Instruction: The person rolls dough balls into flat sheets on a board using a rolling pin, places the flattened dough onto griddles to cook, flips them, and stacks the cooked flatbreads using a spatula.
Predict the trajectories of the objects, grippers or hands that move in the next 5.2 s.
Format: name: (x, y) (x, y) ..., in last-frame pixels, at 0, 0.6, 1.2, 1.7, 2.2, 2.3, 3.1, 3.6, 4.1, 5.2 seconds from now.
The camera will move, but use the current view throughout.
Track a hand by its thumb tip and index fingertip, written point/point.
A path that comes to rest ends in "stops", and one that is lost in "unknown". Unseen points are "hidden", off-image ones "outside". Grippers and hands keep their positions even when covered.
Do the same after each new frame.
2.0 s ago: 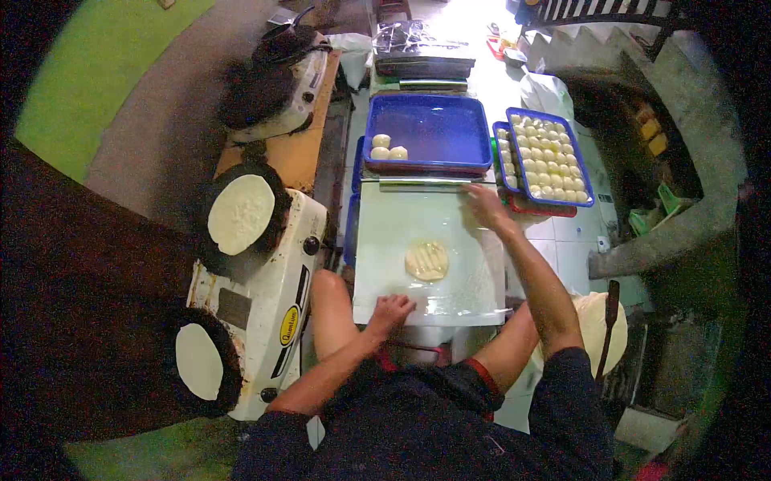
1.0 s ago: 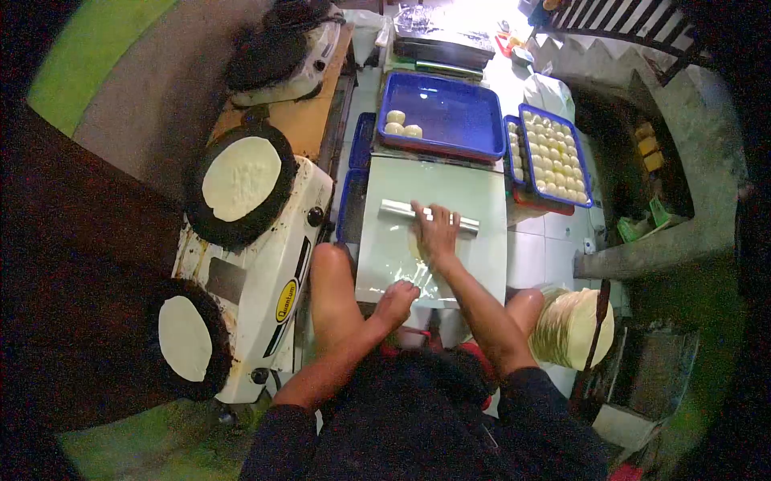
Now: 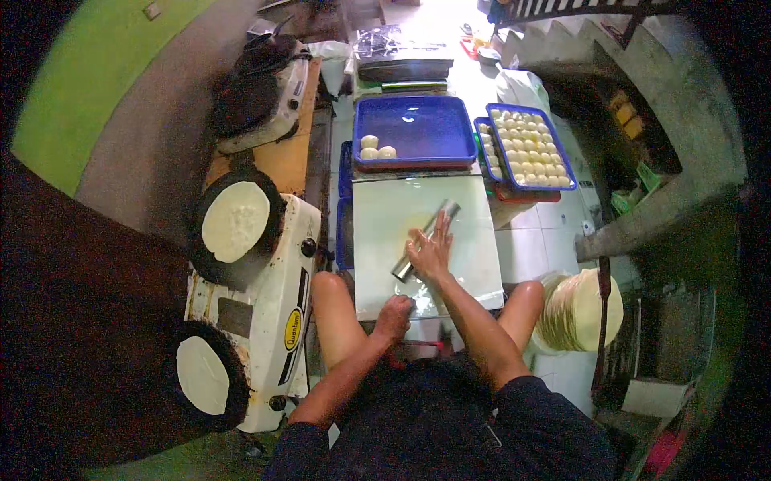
steel rolling pin: (426, 240) (420, 233) (432, 243) (427, 229) (412, 182) stops
long dark spatula: (604, 313) (604, 313) (604, 313) (604, 313) (604, 313) (604, 313) (321, 235) (278, 217) (248, 228) (252, 214)
left hand: (403, 316)/(409, 309) (404, 317)/(410, 307) (404, 318)/(410, 309) (408, 315)/(413, 309) (434, 237)/(430, 211) (437, 237)/(433, 211) (392, 272)/(378, 246) (329, 303)/(320, 287) (282, 267)/(277, 253) (257, 265)/(251, 259)
right hand: (411, 244)/(414, 224) (415, 224)/(420, 213) (408, 260)/(399, 247) (429, 241)/(421, 218) (538, 203)/(547, 184) (597, 261)/(613, 242) (380, 263)/(362, 249) (286, 220)/(276, 214) (279, 229)/(266, 224) (281, 232)/(265, 217)

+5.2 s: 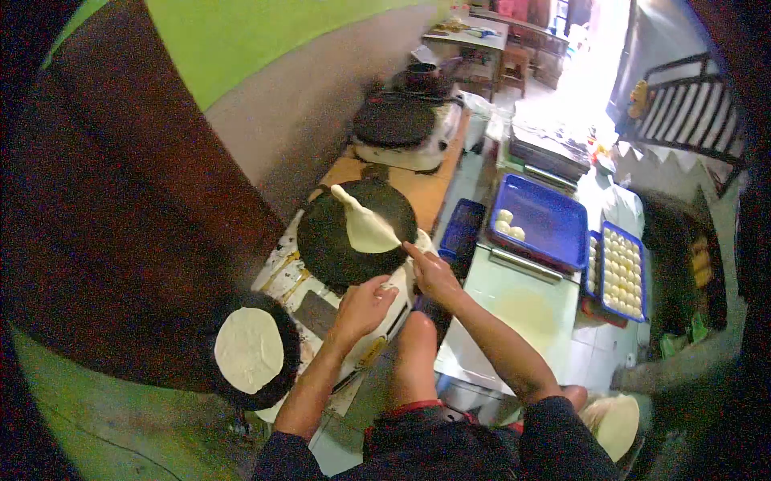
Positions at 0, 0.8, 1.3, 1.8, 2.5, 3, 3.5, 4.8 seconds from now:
long dark spatula: (392, 234) (613, 478) (619, 447) (623, 442) (623, 431) stops
clear plastic sheet: (512, 325) (512, 325) (512, 325) (512, 325) (507, 334) (557, 254) (537, 229) (537, 229)
pale dough piece: (525, 319) (525, 319) (525, 319) (525, 319) (525, 319) (525, 319) (523, 328) (349, 203)
round flatbread: (366, 225) (631, 434) (619, 430) stops
left hand: (398, 289)/(386, 278) (625, 392)/(614, 403) (617, 411)/(610, 407) (602, 394)/(595, 392) (493, 341)/(497, 333) (576, 243)/(582, 230) (503, 304)/(506, 294) (340, 234)/(337, 229)
right hand: (419, 266)/(410, 246) outside/(614, 480) (606, 477)/(606, 477) (601, 472)/(598, 474) (570, 415)/(570, 413) (541, 293)/(540, 294) (518, 300)/(516, 295) (391, 215)/(378, 209)

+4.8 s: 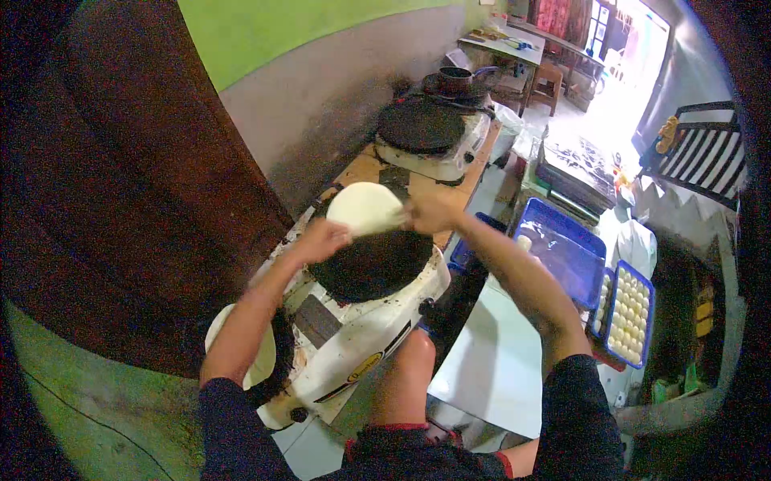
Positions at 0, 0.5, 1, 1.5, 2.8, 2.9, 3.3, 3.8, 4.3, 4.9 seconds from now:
steel rolling pin: (538, 299) (538, 299) (538, 299) (538, 299) (538, 299) (538, 299) (538, 299) (538, 299) (515, 348) (519, 349)
clear plastic sheet: (557, 255) (557, 255) (557, 255) (557, 255) (553, 280) (560, 284) (569, 320) (511, 364) stops
pale dough piece: (365, 210) (369, 236) stops
pale dough piece: (534, 263) (534, 263) (534, 263) (534, 263) (531, 332) (516, 353) stops
left hand: (351, 244)/(348, 237) (364, 230)/(352, 211) (358, 272)/(364, 253) (505, 274)/(484, 256) (529, 288)/(529, 286) (552, 277)/(551, 274) (557, 313)/(556, 309) (463, 391)/(469, 388) (472, 408)/(476, 405) (471, 406)/(473, 404)
right hand: (408, 230)/(396, 221) (368, 228)/(370, 209) (372, 276)/(377, 262) (525, 327)/(516, 325) (527, 334)/(531, 324) (512, 353)/(519, 339) (498, 351)/(525, 326) (554, 321)/(560, 302) (505, 357)/(513, 337) (510, 350)/(521, 332)

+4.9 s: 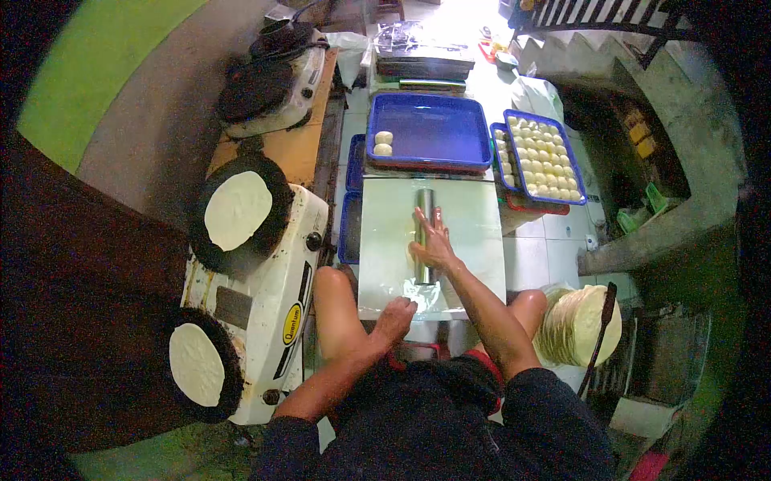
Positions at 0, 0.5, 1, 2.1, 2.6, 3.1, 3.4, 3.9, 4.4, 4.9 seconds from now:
steel rolling pin: (425, 237) (427, 235) (427, 230) (438, 234) (428, 183) stops
long dark spatula: (600, 334) (600, 334) (600, 334) (600, 334) (600, 334) (603, 330) (369, 279) (222, 340) (209, 377) (242, 314)
left hand: (408, 313)/(411, 311) (408, 313)/(410, 310) (405, 317)/(411, 312) (412, 315)/(412, 312) (443, 245)/(442, 217) (439, 264)/(436, 236) (367, 298)/(350, 274) (293, 383)/(287, 373) (283, 388)/(282, 374) (214, 386)/(186, 353)
right hand: (413, 242)/(415, 220) (419, 240)/(420, 218) (418, 223)/(421, 211) (434, 241)/(428, 218) (512, 202)/(527, 180) (588, 366)/(600, 358) (431, 323)/(416, 307) (236, 340)/(224, 339) (232, 368)/(218, 367) (266, 315)/(249, 312)

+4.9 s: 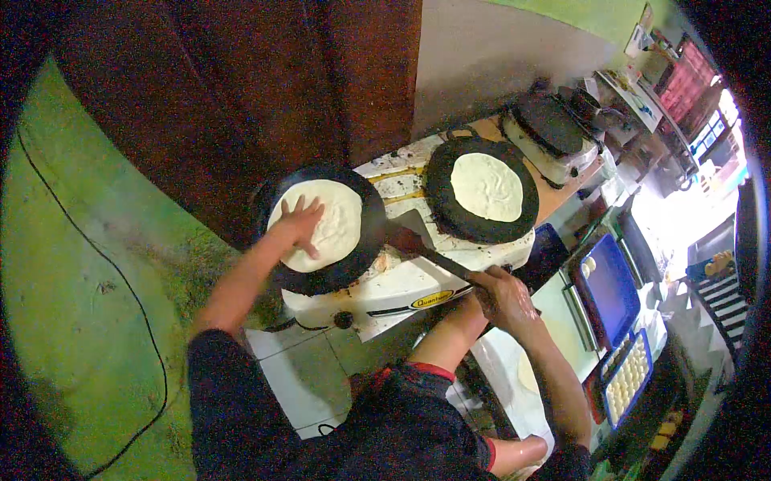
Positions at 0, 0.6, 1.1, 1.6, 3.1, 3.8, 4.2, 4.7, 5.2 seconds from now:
long dark spatula: (441, 260) (365, 241) (570, 469) outside outside stops
clear plastic sheet: (536, 349) (536, 349) (536, 349) (536, 349) (553, 358) (599, 302) (599, 302) (599, 302) hidden
pale dough piece: (538, 363) (538, 363) (538, 363) (538, 363) (538, 363) (545, 361) (548, 362) (539, 379) (370, 223)
round flatbread: (316, 225) (321, 229) (600, 446) outside outside stops
left hand: (313, 258)/(321, 208) (362, 133)/(388, 119) (584, 381)/(588, 380) (566, 476)/(553, 478) (591, 326)/(603, 316) (561, 329)/(567, 321) (557, 335)/(557, 331) (541, 359)/(532, 366) (345, 195)/(348, 205)
right hand: (482, 292)/(471, 275) (372, 254)/(358, 233) outside outside (562, 407)/(561, 402) (567, 338)/(571, 331) (581, 355)/(569, 346) (565, 378)/(562, 349) (414, 219)/(395, 175)

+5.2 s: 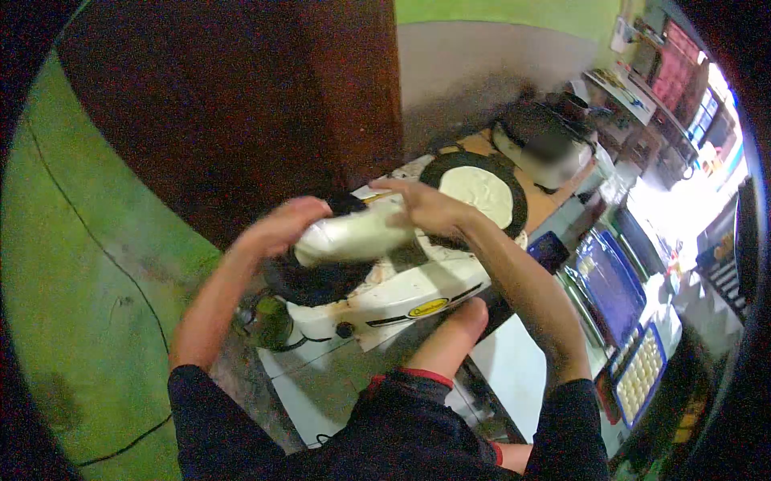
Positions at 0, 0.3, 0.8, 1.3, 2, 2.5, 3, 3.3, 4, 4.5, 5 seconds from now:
clear plastic sheet: hidden hidden hidden hidden hidden (597, 308) (569, 332) (559, 333) (615, 314) (589, 354) (546, 366)
pale dough piece: (357, 234) (311, 231) (321, 245) stops
pale dough piece: (588, 264) (588, 264) (588, 264) (588, 264) (588, 264) (588, 264) (588, 264) (587, 262) (548, 358) stops
left hand: (331, 211)/(336, 220) (295, 259)/(300, 254) (316, 230)/(305, 215) (317, 241)/(308, 224) (375, 281)/(380, 257) (573, 265)/(557, 251) (548, 299)/(541, 272) (555, 290)/(569, 261) (608, 290)/(610, 289) (569, 326)/(575, 326) (497, 372)/(506, 370)
right hand: (391, 227)/(373, 191) (353, 249)/(341, 240) (326, 241)/(327, 226) (314, 291)/(310, 273) (499, 305)/(498, 295) (626, 354)/(630, 356) (630, 277)/(630, 275) (580, 262)/(586, 268) (543, 355)/(555, 339) (530, 362)/(551, 353) (596, 356)/(603, 345)

